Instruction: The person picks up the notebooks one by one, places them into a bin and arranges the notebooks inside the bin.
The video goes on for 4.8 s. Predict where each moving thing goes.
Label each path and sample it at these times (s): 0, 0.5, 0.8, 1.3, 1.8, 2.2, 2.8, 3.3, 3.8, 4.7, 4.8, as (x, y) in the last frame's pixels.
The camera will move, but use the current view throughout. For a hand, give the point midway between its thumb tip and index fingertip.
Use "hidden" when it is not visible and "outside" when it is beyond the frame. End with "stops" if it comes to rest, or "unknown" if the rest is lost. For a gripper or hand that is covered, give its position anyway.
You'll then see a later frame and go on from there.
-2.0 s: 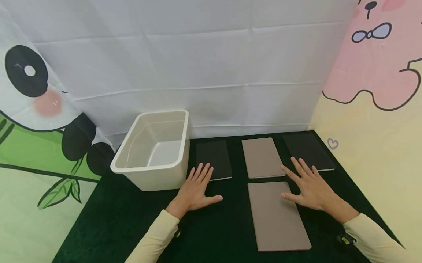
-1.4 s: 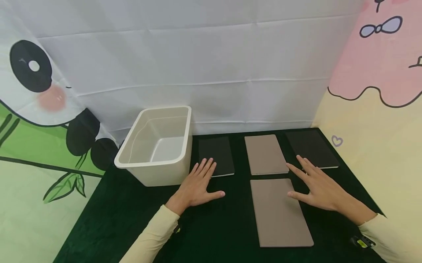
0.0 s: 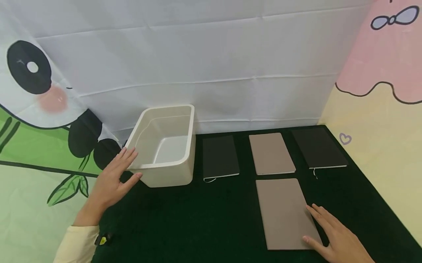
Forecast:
large taupe notebook: (287, 213) (287, 213) (287, 213) (287, 212) (286, 214) (286, 213) (284, 211) (279, 187) (254, 155) (197, 121) (192, 119)
left hand: (136, 162) (130, 162) (127, 161) stops
right hand: (297, 221) (296, 224) (295, 225) (295, 227) (297, 223) (301, 220) (299, 212) (298, 190) (272, 154) (212, 119) (205, 117)

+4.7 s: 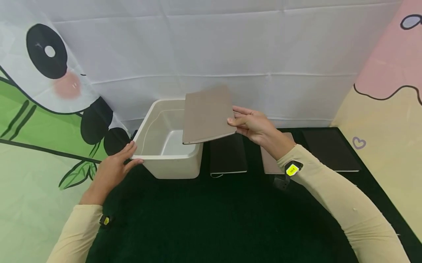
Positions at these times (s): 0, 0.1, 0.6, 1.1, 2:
large taupe notebook: (209, 115) (204, 113) (185, 117) (176, 128) hidden
right hand: (224, 114) (218, 112) (192, 114) (179, 120) unknown

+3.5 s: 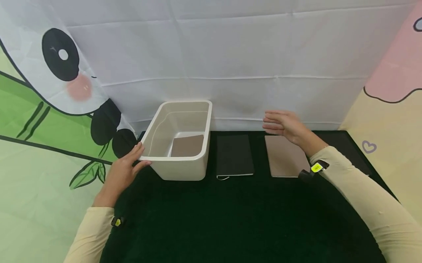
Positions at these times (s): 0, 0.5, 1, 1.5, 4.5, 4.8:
large black notebook: (340, 145) (340, 145) (340, 145) (340, 145) (309, 123) (285, 116)
right hand: (260, 114) (308, 138) (340, 155) (357, 157) (325, 131) (301, 120)

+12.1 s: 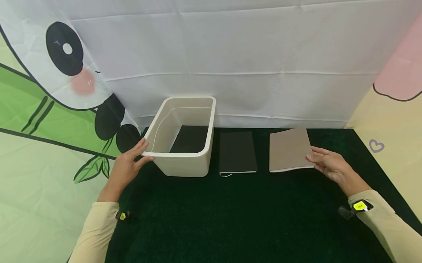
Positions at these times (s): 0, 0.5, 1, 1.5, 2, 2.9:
small taupe notebook: (290, 150) (286, 139) (263, 119) (231, 108) (204, 111) (188, 120)
right hand: (301, 151) (297, 141) (278, 122) (247, 110) (217, 109) (195, 115)

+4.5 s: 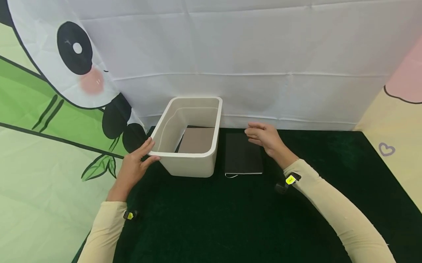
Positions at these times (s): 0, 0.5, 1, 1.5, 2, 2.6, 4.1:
small black notebook: (243, 153) (243, 153) (243, 153) (244, 153) (243, 153) (241, 154) (256, 140)
right hand: (240, 127) (249, 146) (249, 160) (247, 162) (248, 160) (248, 156) (266, 139)

